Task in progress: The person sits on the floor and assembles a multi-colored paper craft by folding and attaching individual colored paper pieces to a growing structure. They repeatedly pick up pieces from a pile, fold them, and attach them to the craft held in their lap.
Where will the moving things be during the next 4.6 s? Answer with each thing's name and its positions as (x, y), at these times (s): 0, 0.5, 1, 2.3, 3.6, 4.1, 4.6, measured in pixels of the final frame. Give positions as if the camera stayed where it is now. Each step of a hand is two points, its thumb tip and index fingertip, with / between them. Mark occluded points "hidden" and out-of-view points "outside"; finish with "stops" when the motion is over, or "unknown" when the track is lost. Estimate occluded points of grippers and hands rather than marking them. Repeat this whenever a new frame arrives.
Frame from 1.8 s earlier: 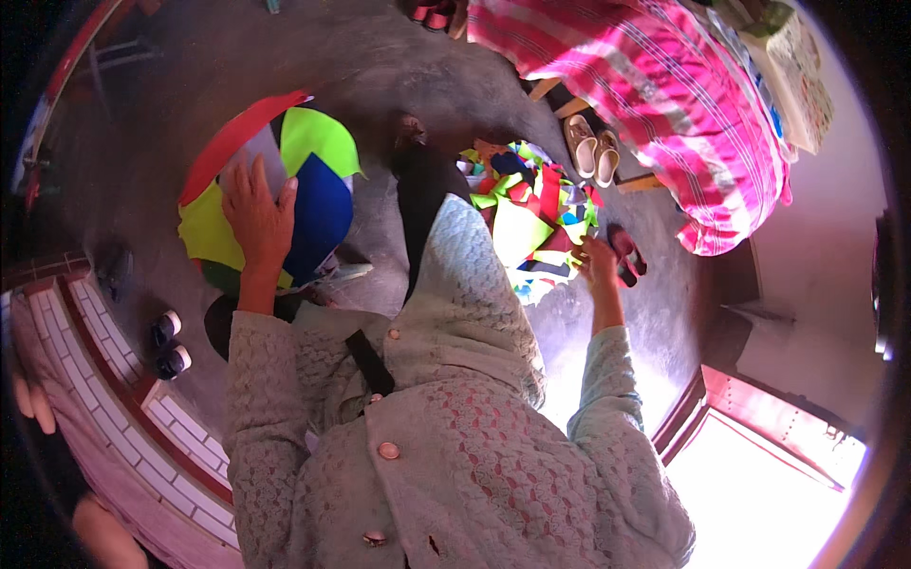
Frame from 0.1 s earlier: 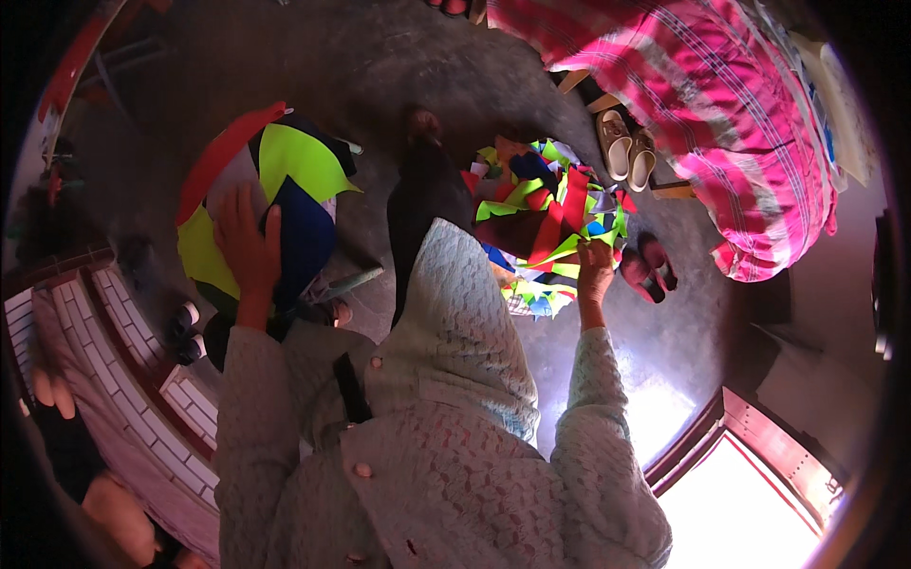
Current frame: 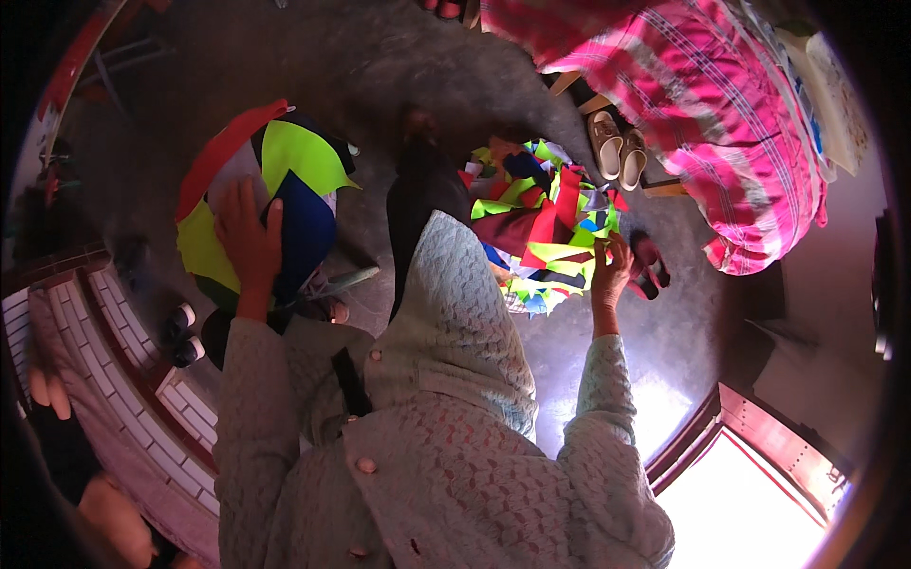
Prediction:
neon green tapered fabric piece: (561, 253) (590, 230) (355, 241) (261, 124) (270, 158) stops
left hand: (277, 203)/(249, 179) (283, 199)/(252, 179) (317, 281)/(364, 243) (288, 243)/(275, 227) (278, 243)/(269, 227) (311, 228)/(285, 195) (309, 234)/(283, 201)
right hand: (598, 244)/(603, 241) (650, 196)/(653, 191) (440, 169)/(430, 163) (253, 173)/(239, 169) (582, 264)/(578, 262) (514, 252)/(512, 247) (507, 245)/(503, 247)

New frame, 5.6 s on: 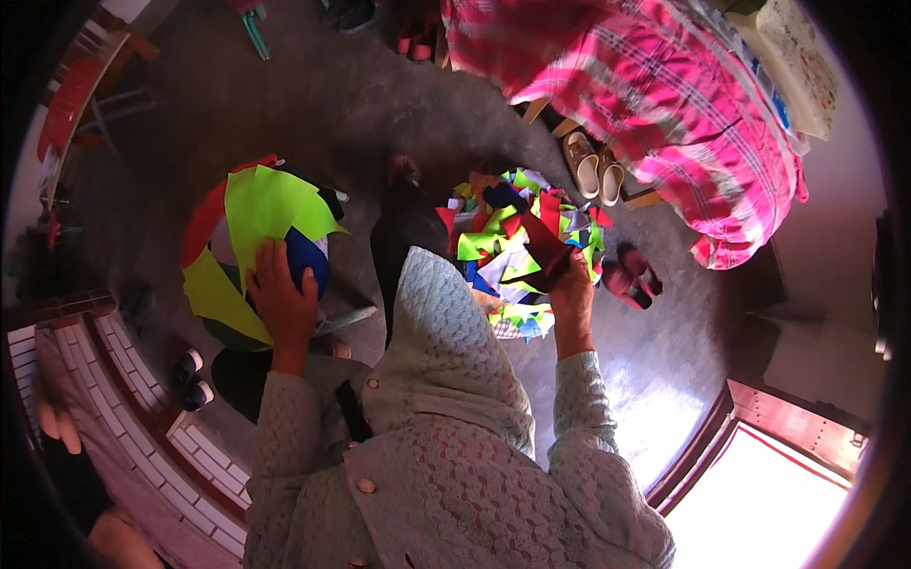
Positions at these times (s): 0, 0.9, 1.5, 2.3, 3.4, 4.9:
maroon fabric piece: (545, 249) (360, 335) (302, 354) (293, 339) (297, 273) (297, 259)
left hand: (306, 271)/(281, 244) (389, 353)/(385, 326) (352, 363)/(333, 320) (279, 397)/(282, 368) (283, 329)/(260, 315) (285, 272)/(266, 262)
right hand: (576, 253)/(569, 245) (408, 331)/(401, 270) (344, 344)/(317, 315) (354, 235)/(358, 212) (340, 212)/(339, 184) unknown

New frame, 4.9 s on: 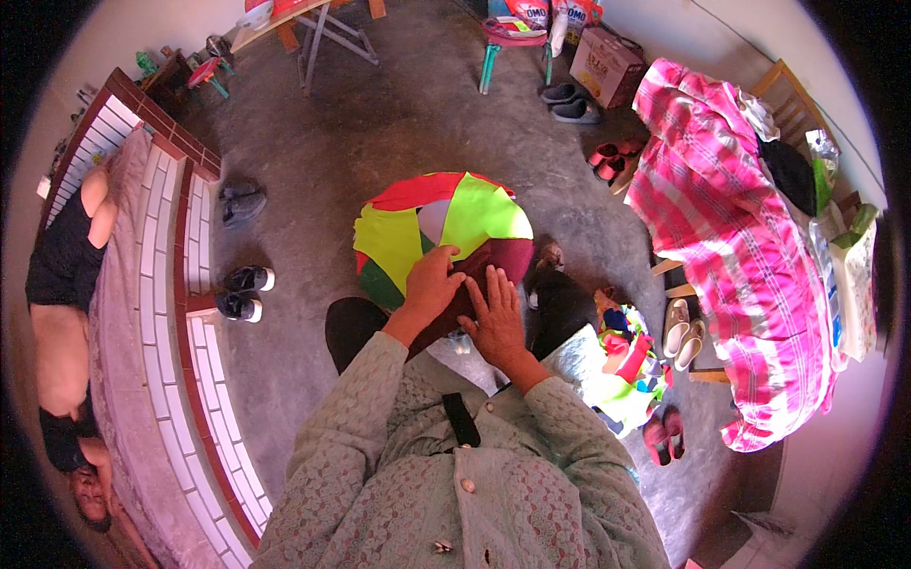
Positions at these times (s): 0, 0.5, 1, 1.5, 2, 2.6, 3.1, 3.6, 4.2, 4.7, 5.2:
maroon fabric piece: (481, 273) (462, 290) (461, 289) (455, 281) (451, 273) (468, 268) stops
neon green notched fabric piece: hidden hidden hidden hidden hidden (617, 398) (617, 398) (617, 398) (618, 396) (640, 412) (665, 371)
lavender-grey fabric piece: hidden hidden hidden hidden hidden (578, 374) (578, 374) (578, 374) (581, 378) (629, 395) (647, 399)
left hand: (465, 275)/(454, 257) (456, 265)/(447, 257) (456, 269)/(453, 250) (439, 249)/(434, 228) (422, 224)/(421, 218) (473, 269)/(474, 244) (467, 269)/(471, 244) (464, 270)/(467, 244) (472, 271)/(473, 246) stops

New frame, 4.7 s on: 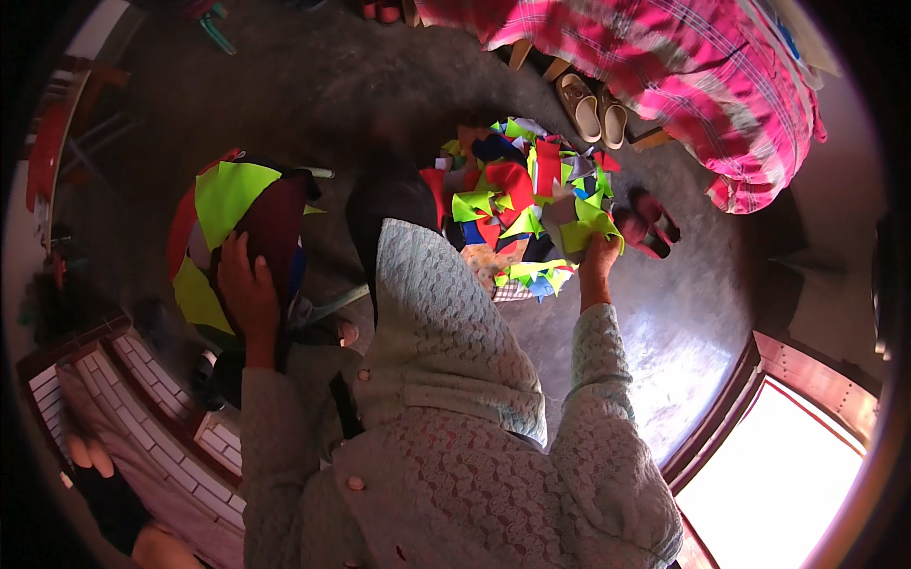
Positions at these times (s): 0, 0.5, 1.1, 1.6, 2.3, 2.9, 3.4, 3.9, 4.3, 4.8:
neon green notched fabric piece: (588, 230) (564, 187) (368, 236) (359, 258) (304, 276) (147, 259) (199, 256) (190, 255) stops
lavender-grey fabric piece: (559, 222) (559, 240) (413, 294) (405, 305) (396, 321) (394, 302) (395, 305) (388, 296) (385, 300) (379, 311)
bunch of white, green and blue scraps: hidden hidden (371, 286) hidden hidden (368, 257) (367, 253) stops
left hand: (259, 260)/(245, 235) (266, 258)/(248, 235) (269, 254)/(245, 236) (319, 248)/(324, 241) (283, 250)/(283, 243) (140, 258)/(114, 235) (215, 255)/(187, 241) (244, 254)/(217, 239) (342, 278)/(326, 263) (371, 287)/(352, 279)
right hand: (594, 230)/(598, 220) (593, 194)/(582, 178) (418, 221)/(394, 215) (403, 236)/(387, 216) (403, 263)/(391, 238) (406, 255)/(396, 233) (405, 252)/(398, 232) (399, 245)/(390, 228) (393, 244)/(382, 226) (384, 250)/(368, 224)

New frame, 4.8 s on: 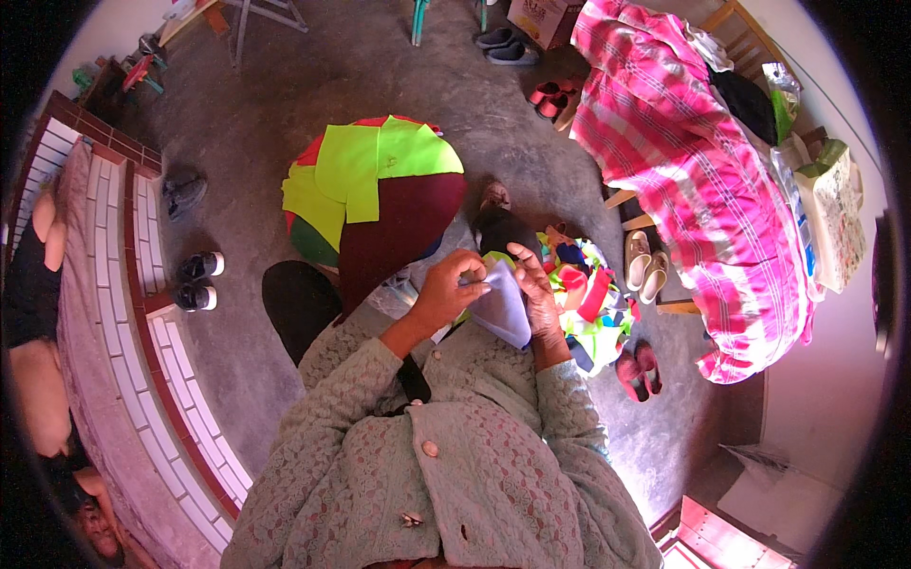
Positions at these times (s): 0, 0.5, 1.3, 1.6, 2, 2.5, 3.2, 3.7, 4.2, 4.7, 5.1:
lavender-grey fabric piece: (501, 306) (499, 311) (488, 311) (449, 290) (336, 214) stops
bunch of white, green and blue scraps: (498, 262) (494, 266) (505, 266) (521, 273) stops
left hand: (487, 289)/(478, 275) (484, 293)/(479, 288) (467, 305)/(459, 298) (434, 280)/(424, 260) (313, 230)/(281, 212) (320, 240)/(288, 224) (315, 243)/(283, 230) (315, 241)/(301, 213) stops
right hand: (523, 270)/(509, 248) (523, 273)/(493, 262) (525, 255)/(513, 248) (538, 256)/(523, 244) unknown

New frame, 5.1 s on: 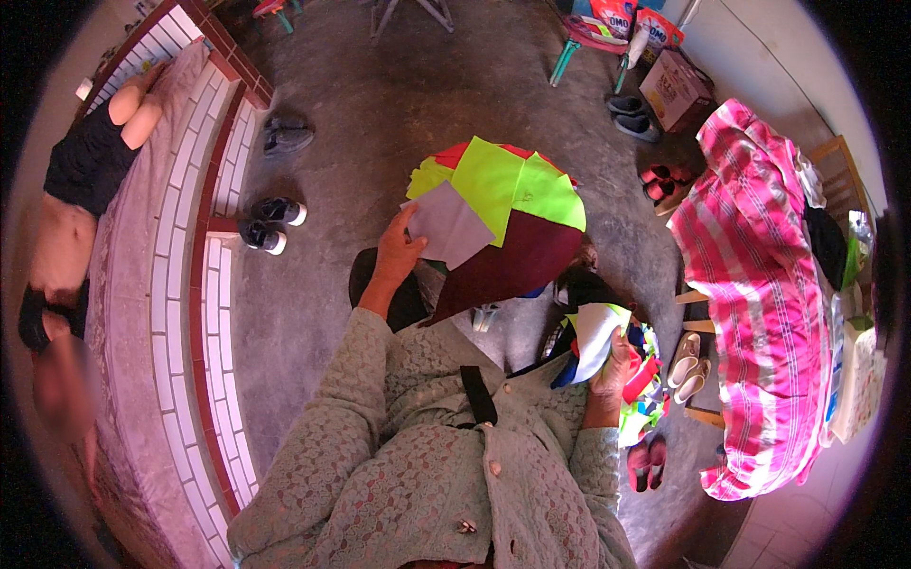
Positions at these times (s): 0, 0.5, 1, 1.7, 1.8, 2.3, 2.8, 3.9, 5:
left hand: (423, 241)/(414, 205) (419, 244)/(416, 207) (420, 239)/(410, 205) (494, 246)/(480, 210) (494, 248)/(478, 214) (494, 248)/(476, 213) (503, 243)/(486, 208) (483, 241)/(472, 208) (583, 351)/(581, 322)
right hand: (618, 329)/(611, 312) (621, 330)/(611, 313) (621, 330)/(610, 315) (626, 332)/(615, 314) (627, 333)/(614, 315) (601, 301)/(590, 288) (571, 276)/(560, 266) (609, 324)/(601, 310) (596, 324)/(590, 313)

